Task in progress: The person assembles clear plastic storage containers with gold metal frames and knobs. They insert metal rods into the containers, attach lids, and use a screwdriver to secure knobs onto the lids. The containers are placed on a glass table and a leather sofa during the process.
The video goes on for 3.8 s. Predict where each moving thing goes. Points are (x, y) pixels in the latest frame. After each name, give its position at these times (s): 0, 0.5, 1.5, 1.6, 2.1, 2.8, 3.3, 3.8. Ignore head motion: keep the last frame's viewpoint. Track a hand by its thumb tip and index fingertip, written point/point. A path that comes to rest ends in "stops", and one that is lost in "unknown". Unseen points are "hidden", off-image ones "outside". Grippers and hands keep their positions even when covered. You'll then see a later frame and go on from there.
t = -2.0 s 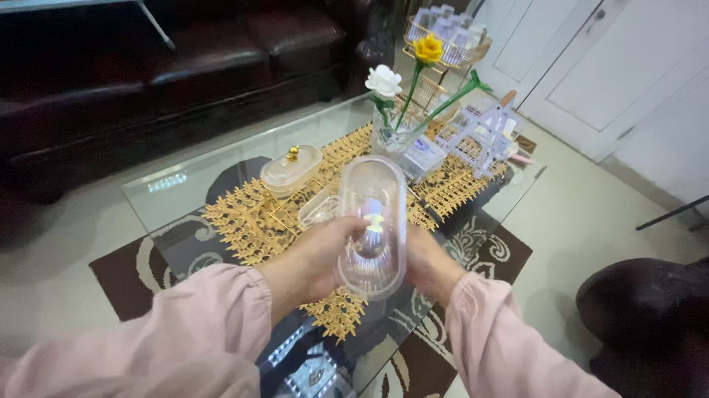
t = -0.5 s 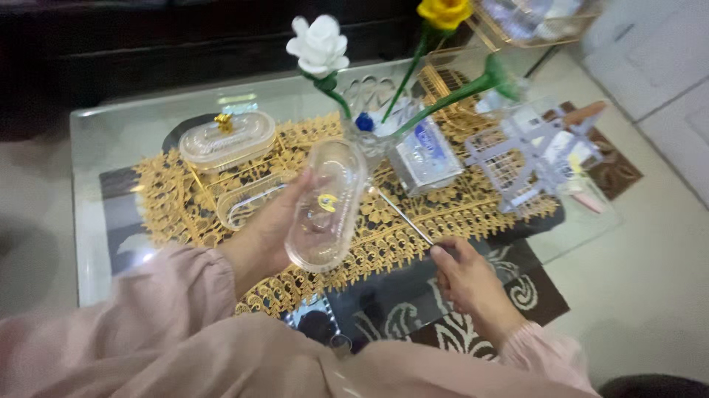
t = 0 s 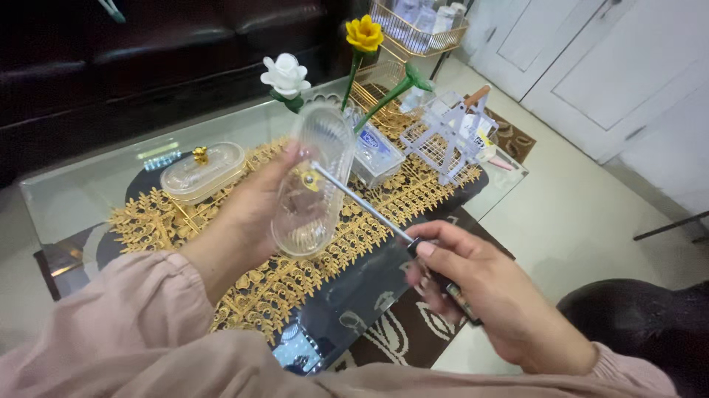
clear ribbed oval lid: (314, 181) (305, 191) (313, 177) (320, 176) (341, 190) (333, 169) (320, 164) (316, 156)
black-handled screwdriver: (408, 241) (377, 268) (362, 252) (371, 245) (375, 224) (363, 217) (375, 210) (377, 220)
small gold knob: (311, 180) (306, 189) hidden hidden hidden (332, 169) (311, 164) (305, 154)
left hand: (290, 146)/(313, 157) (278, 152)/(310, 155) (323, 157)/(329, 179) (332, 166)/(338, 187) (360, 176)/(358, 201) (296, 143)/(333, 133) (271, 140)/(324, 121) (275, 132)/(318, 111)
right hand: (425, 247)/(411, 245) (382, 263)/(372, 279) (360, 283)/(362, 238) (370, 261)/(373, 252) (370, 233)/(368, 231) (369, 212)/(342, 194) (379, 214)/(358, 198) (365, 223)/(358, 206)

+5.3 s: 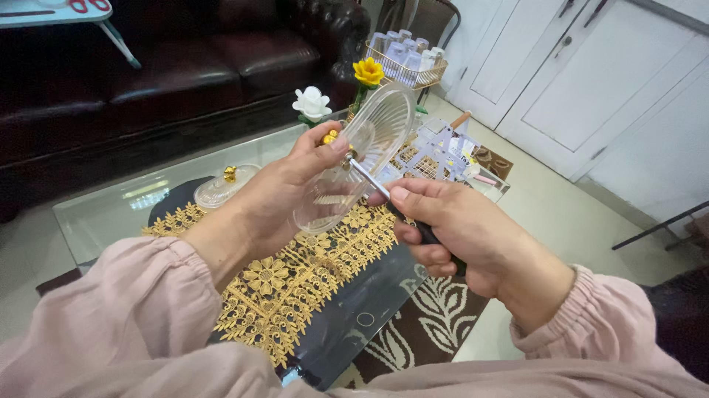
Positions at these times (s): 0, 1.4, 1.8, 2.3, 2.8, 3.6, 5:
clear ribbed oval lid: (353, 157) (346, 156) (339, 167) (340, 153) (330, 154) (322, 152) (306, 158)
black-handled screwdriver: (403, 212) (376, 182) (373, 187) (399, 206) (377, 188) (372, 174) (364, 178)
small gold knob: (332, 139) (327, 136) (329, 165) (320, 131) (307, 138) (296, 130) (300, 150)
left hand: (340, 141)/(348, 127) (341, 136)/(341, 127) (336, 139)/(343, 152) (328, 134)/(334, 122) (298, 127)/(324, 134) (304, 128)/(312, 142) (289, 124)/(310, 136)
right hand: (397, 193)/(377, 206) (378, 189)/(376, 189) (379, 202)/(385, 192) (388, 189)/(368, 198) (376, 196)/(364, 199) (373, 189)/(370, 168) (365, 189)/(348, 186)

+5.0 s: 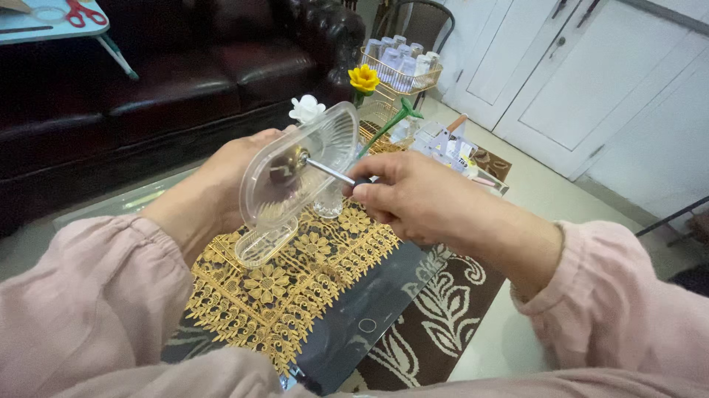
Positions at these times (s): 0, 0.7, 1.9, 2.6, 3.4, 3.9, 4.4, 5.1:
clear ribbed oval lid: (300, 165) (311, 177) (312, 196) (320, 224) (317, 225) (319, 217) stops
black-handled screwdriver: (356, 184) (365, 193) (366, 196) (353, 218) (344, 219) (362, 231) (355, 223) (364, 214)
small gold knob: (295, 157) (305, 171) (307, 191) (315, 222) (309, 224) (314, 215) (312, 210) (310, 208)
left hand: (283, 133)/(305, 143) (292, 146)/(322, 160) (302, 172)/(330, 175) (309, 208)/(331, 209) (306, 205)/(331, 211) (301, 196)/(322, 202) (300, 192)/(322, 199) (304, 191)/(328, 200)
right hand: (356, 194)/(340, 191) (365, 194)/(384, 224) (361, 209)/(368, 195) (359, 226)/(369, 224) (366, 223)/(358, 221) (352, 228)/(335, 233) (357, 227)/(358, 225) (358, 216)/(363, 212)

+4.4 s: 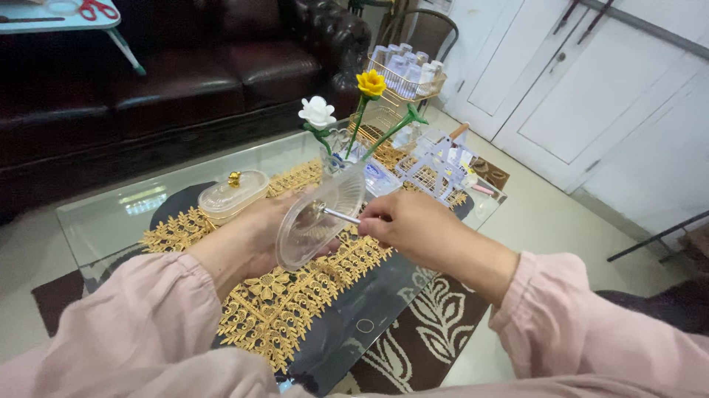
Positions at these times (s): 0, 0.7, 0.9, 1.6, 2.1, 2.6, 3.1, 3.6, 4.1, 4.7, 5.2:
black-handled screwdriver: (359, 221) (369, 213) (362, 213) (363, 217) (364, 218) (367, 205) (352, 199) (367, 197) (364, 199) (355, 204) (353, 205)
left hand: (304, 190)/(324, 198) (309, 189)/(330, 198) (312, 189)/(336, 195) (309, 185)/(331, 199) (314, 180)/(334, 192) (309, 184)/(329, 200) (312, 177)/(338, 185) (308, 185)/(332, 186) (312, 183)/(336, 190) (325, 201)/(342, 199) (310, 200)/(333, 201)
right hand: (361, 226)/(361, 224) (363, 215)/(367, 211) (361, 219)/(367, 212) (371, 222)/(367, 225) (371, 221)/(364, 238) (365, 209)/(364, 204) (356, 201)/(365, 198) (359, 204)/(369, 197) (332, 207)/(334, 209) (327, 210)/(332, 205) (326, 214)/(323, 211)

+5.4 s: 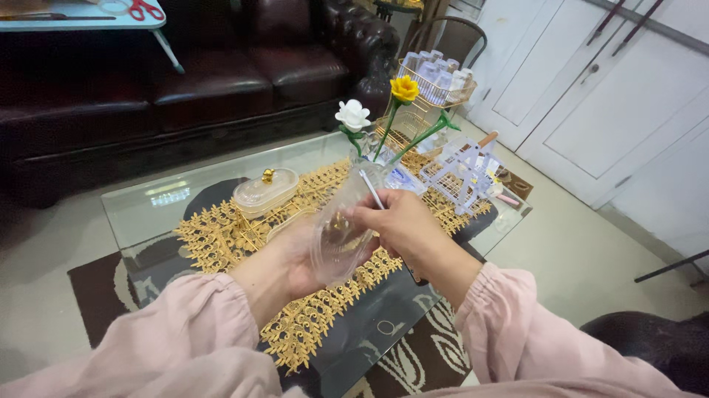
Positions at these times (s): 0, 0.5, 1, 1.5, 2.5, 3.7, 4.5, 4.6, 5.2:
clear ribbed oval lid: (346, 227) (339, 214) (337, 210) (333, 217) (353, 223) (325, 225) (338, 247) (338, 261) (336, 258)
black-handled screwdriver: (389, 221) (391, 195) (391, 195) (417, 221) (388, 233) (360, 237) (380, 264) (380, 274) (362, 258)
small gold knob: hidden (338, 215) (342, 209) (336, 217) (295, 250) hidden hidden hidden (322, 281)
left hand: (345, 208)/(363, 208) (344, 188)/(372, 190) (333, 187)/(369, 197) (332, 195)/(362, 210) (293, 240)/(292, 239) (290, 264)/(286, 264) (279, 270)/(279, 268) (278, 272)/(280, 270) (316, 272)/(316, 269)
right hand: (353, 214)/(358, 220) (357, 201)/(362, 203) (357, 203)/(363, 195) (385, 200)/(384, 203) (372, 227)/(374, 230) (343, 234)/(345, 235) (365, 254)/(364, 259) (364, 266)/(364, 270) (356, 263)/(356, 264)

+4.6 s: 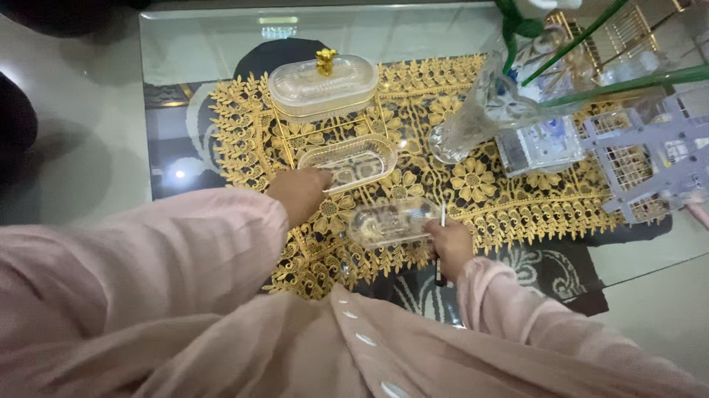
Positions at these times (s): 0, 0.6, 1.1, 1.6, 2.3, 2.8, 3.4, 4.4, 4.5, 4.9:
black-handled screwdriver: (441, 243) (429, 215) (327, 201) (324, 187) (382, 150) (376, 168) (384, 72) (394, 173) (403, 182) (439, 249)
clear oval lid with gold knob: (323, 80) (323, 80) (323, 80) (319, 81) (385, 65) (384, 96) (346, 89) (319, 119) (326, 125) (390, 186)
clear ribbed oval container: (348, 164) (348, 164) (348, 164) (356, 161) (358, 152) (354, 183) (330, 195) stops
clear ribbed oval container: (326, 104) (326, 104) (326, 104) (324, 105) (370, 80) (368, 109) (273, 132) stops
gold wire rack: (329, 133) (329, 133) (336, 142) (329, 135) (349, 105) (348, 127) (311, 136) hidden hidden hidden
left hand: (318, 191)/(323, 188) (362, 213)/(365, 206) (305, 180)/(309, 181) (308, 170)/(307, 178) (336, 118)/(302, 112) (341, 141)/(322, 93) (307, 143)/(289, 98) (359, 145)/(334, 83) (353, 135)/(348, 84) (309, 81)/(398, 125)
right hand: (427, 224)/(423, 228) (418, 219)/(418, 218) (321, 211)/(326, 206) (327, 192)/(334, 203) (364, 157)/(367, 157) (365, 170)/(361, 176) (366, 82)/(371, 73) (365, 141)/(362, 136) (378, 142)/(370, 140) (437, 163)/(420, 179)

